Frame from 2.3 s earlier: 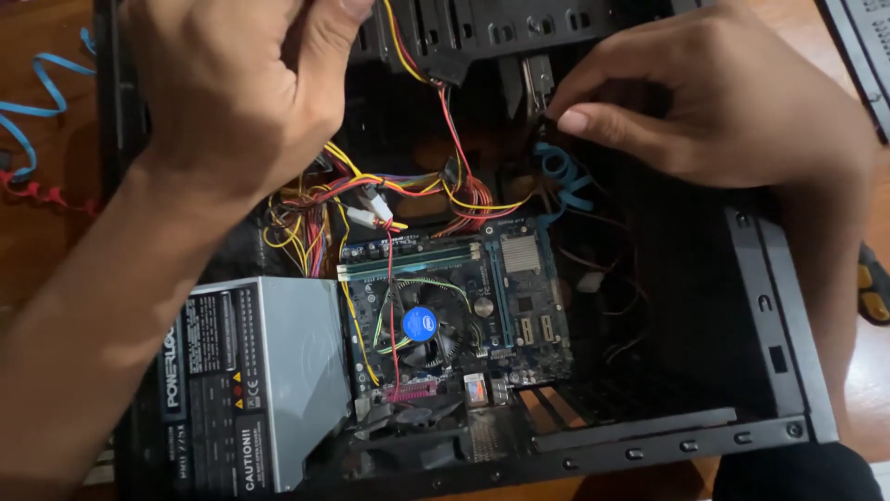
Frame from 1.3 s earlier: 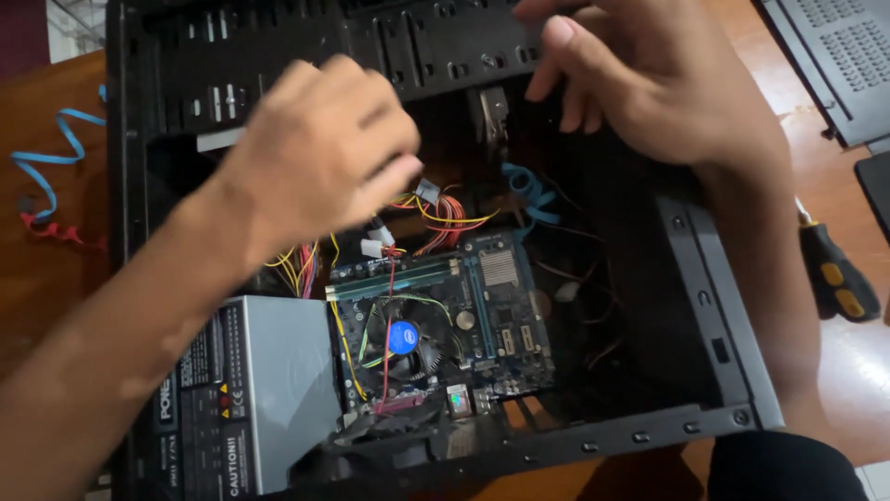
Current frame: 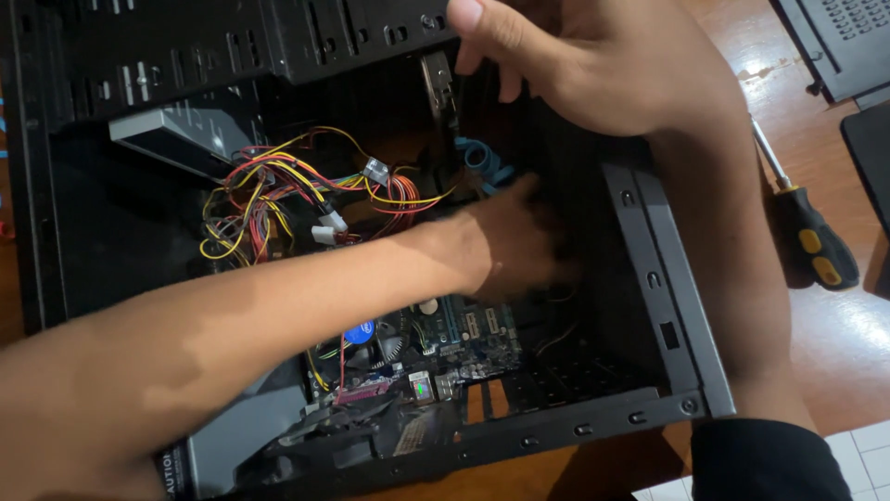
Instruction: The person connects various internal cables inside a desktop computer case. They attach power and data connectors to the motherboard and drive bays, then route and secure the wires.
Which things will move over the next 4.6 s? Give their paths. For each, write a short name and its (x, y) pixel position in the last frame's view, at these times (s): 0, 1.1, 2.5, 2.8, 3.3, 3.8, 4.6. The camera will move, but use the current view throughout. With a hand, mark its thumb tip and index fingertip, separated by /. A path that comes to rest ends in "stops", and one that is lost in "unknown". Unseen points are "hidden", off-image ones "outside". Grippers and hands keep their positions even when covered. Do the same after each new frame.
white Molex plug with thin wires: hidden (440, 289) (477, 200) (465, 198) (445, 185) (400, 169) (506, 84)
white and red front-panel wire bundle: hidden (458, 320) (464, 171) (442, 178) (419, 167) (528, 249) (531, 245)
left hand: (532, 278)/(574, 270) (436, 297)/(454, 304) (471, 221)/(464, 151) (463, 212)/(467, 166) (443, 196)/(474, 139) (435, 192)/(422, 177) (547, 122)/(530, 108)
right hand: (460, 16)/(471, 60) (451, 54)/(435, 30) (520, 151)/(525, 148) (512, 140)/(509, 140) (468, 232)/(529, 217) (528, 205)/(519, 197) (577, 264)/(541, 223)

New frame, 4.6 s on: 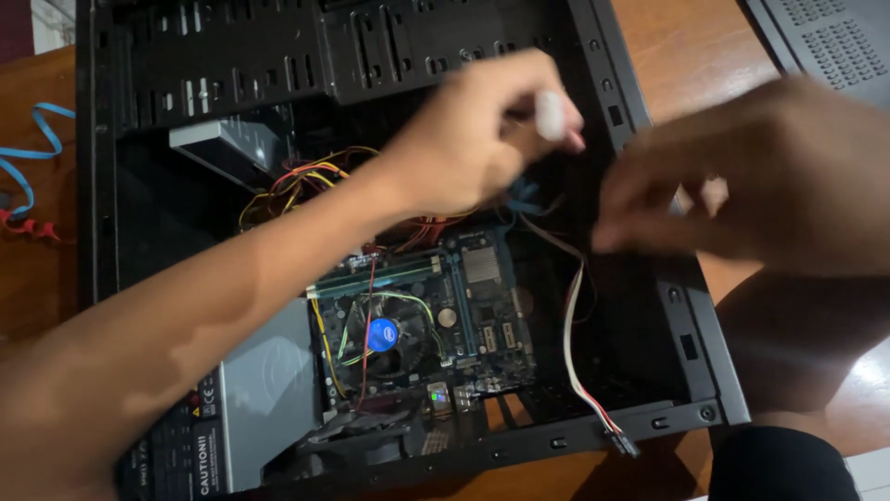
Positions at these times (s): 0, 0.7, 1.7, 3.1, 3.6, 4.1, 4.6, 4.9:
white Molex plug with thin wires: (549, 116) (508, 275) hidden hidden hidden (340, 107) (387, 75) (400, 138)
multicolored power supply cable bundle: (306, 184) (306, 184) (306, 184) (306, 184) (306, 184) (306, 184) (407, 221) (270, 254)
left hand: (580, 149)/(567, 137) (496, 259)/(505, 264) (486, 212)/(479, 203) (358, 121)/(405, 131) (359, 98)/(328, 36) (386, 131)/(341, 24) (431, 196)/(385, 166) (403, 211)/(402, 187)
right hand: (607, 277)/(574, 239) (542, 217)/(547, 214) (534, 233)/(551, 238) (505, 176)/(509, 179) (373, 102)/(355, 76) (372, 121)/(312, 92) (423, 93)/(390, 59) (402, 142)/(394, 131)

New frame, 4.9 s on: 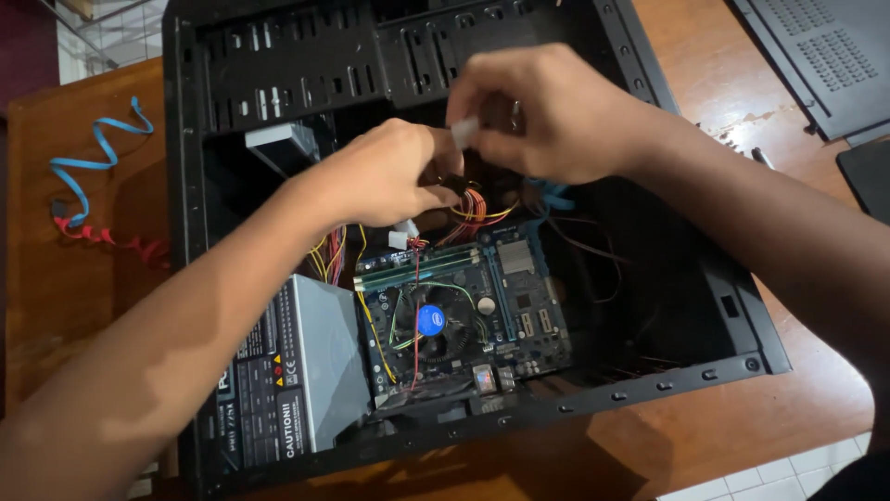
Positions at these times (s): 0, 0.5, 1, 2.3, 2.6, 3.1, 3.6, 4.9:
white Molex plug with thin wires: (464, 132) (475, 149) (482, 171) (476, 153) (474, 151) (474, 138) (476, 142) (479, 148)
multicolored power supply cable bundle: (337, 244) (332, 228) (331, 230) (335, 237) (336, 240) (336, 249) (337, 263) (334, 263)
left hand: (455, 202)/(452, 182) (451, 192)/(449, 178) (453, 193)/(444, 179) (466, 179)/(463, 179) (467, 177)/(451, 178) (469, 165)/(444, 166) (470, 170)/(438, 171) (473, 176)/(433, 181)
right hand: (466, 136)/(459, 126) (487, 158)/(489, 146) (495, 182)/(489, 173) (491, 169)/(483, 147) (486, 163)/(479, 148) (480, 149)/(486, 140) (481, 156)/(495, 152) (483, 157)/(483, 154)

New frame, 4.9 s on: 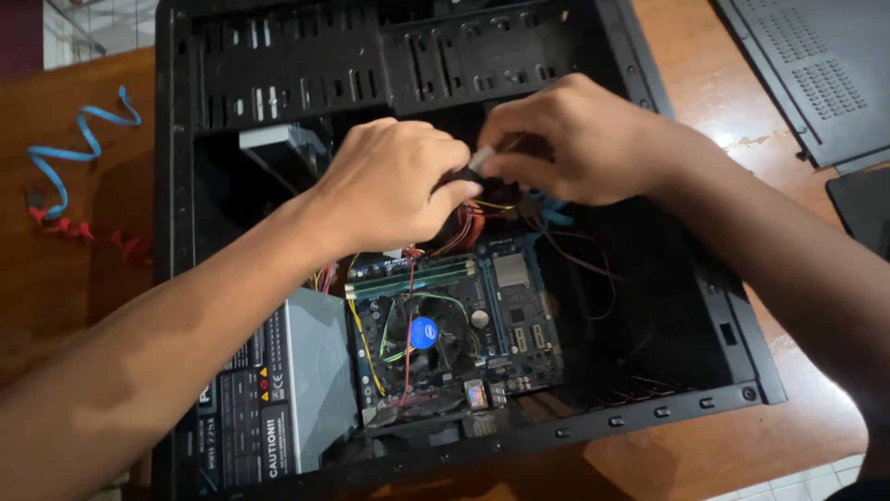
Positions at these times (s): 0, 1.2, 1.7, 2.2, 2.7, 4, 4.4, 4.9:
white Molex plug with thin wires: (481, 160) (470, 165) (470, 161) (467, 159) (479, 168) (480, 152) (482, 141) (485, 140)
multicolored power supply cable bundle: (328, 273) (333, 246) (334, 243) (330, 241) (331, 248) (335, 238) (329, 259) (331, 262)
left hand: (473, 187)/(432, 189) (460, 188)/(410, 186) (460, 182)/(412, 185) (454, 181)/(409, 183) (473, 185)/(428, 186) (498, 185)/(432, 186) (479, 179)/(445, 193) (487, 175)/(440, 209)
right hand: (485, 169)/(485, 165) (509, 164)/(512, 157) (500, 159)/(506, 159) (506, 146)/(516, 146) (498, 177)/(500, 169) (488, 150)/(501, 151) (489, 140)/(502, 132) (491, 137)/(510, 131)

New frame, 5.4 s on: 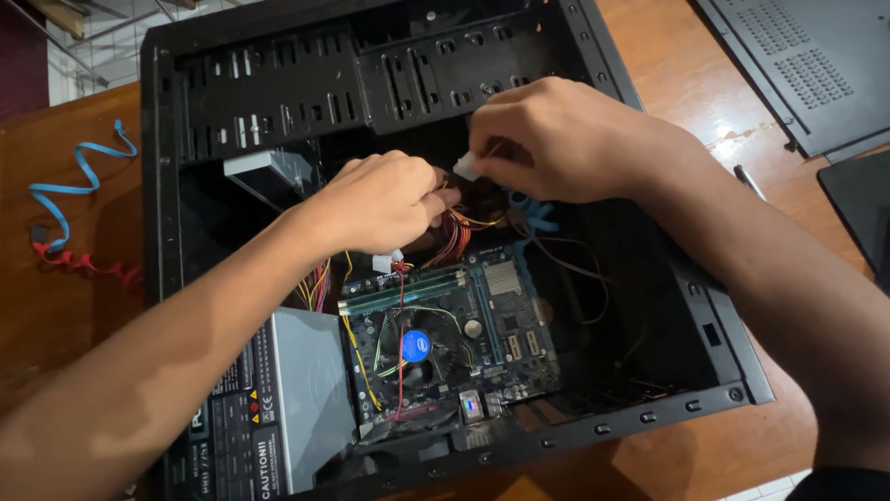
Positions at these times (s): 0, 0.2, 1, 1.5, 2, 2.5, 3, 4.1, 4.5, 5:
white Molex plug with thin wires: (467, 167) (464, 162) (435, 162) hidden hidden hidden (440, 177) stops
multicolored power supply cable bundle: (320, 274) (322, 276) (302, 297) (333, 206) (334, 286) (338, 286) (350, 290) (370, 209) stops
white and red front-panel wire bundle: (573, 267) (573, 267) (573, 267) (573, 267) (573, 267) (573, 267) (573, 267) hidden hidden (493, 182)
left hand: (457, 192)/(417, 217) (453, 183)/(418, 206) (433, 183)/(400, 149) (453, 217)/(433, 199) (436, 187)/(410, 199) (432, 225)/(415, 192) (452, 251)/(430, 230) (582, 275)/(586, 279) (580, 279)/(581, 284) (545, 233)/(505, 241)
right hand: (474, 168)/(490, 164) (472, 158)/(481, 159) (491, 89)/(485, 83) (514, 129)/(514, 108) (644, 256)/(637, 213) (613, 309)/(593, 265) (634, 282)/(599, 263) (644, 236)/(616, 242) (643, 239)/(618, 245) (598, 265)/(579, 195)

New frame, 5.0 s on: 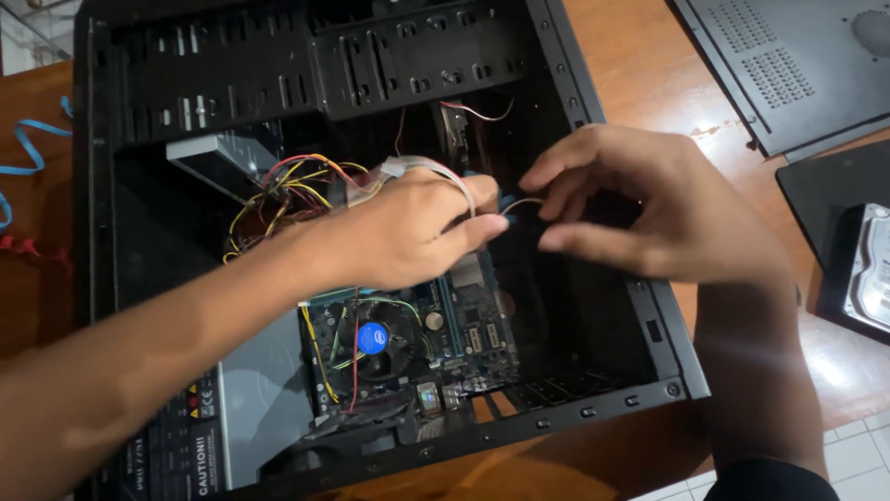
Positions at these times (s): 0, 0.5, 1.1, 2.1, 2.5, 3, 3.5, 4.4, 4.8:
white and red front-panel wire bundle: (442, 170) (412, 159) (436, 163) (489, 217) (488, 221) (507, 240) (467, 303) (454, 278) (477, 275)
thin wire with small black connector: (526, 202) (537, 198) (579, 157) (542, 208) (524, 220) (515, 226) (511, 220) (471, 170) (518, 226)
left hand: (499, 223)/(460, 230) (487, 216)/(465, 230) (406, 126)/(418, 154) (465, 206)/(442, 237) (504, 252)/(461, 257) (512, 263)/(470, 254) (514, 246)/(500, 249) (493, 174)/(465, 195) (513, 247)/(518, 244)
right hand: (546, 257)/(528, 185) (582, 206)/(585, 204) (625, 196)/(612, 167) (553, 186)/(572, 176) (527, 224)/(519, 183) (529, 226)/(531, 213) (539, 207)/(546, 205) (504, 353)/(516, 310) (515, 287)/(524, 269)

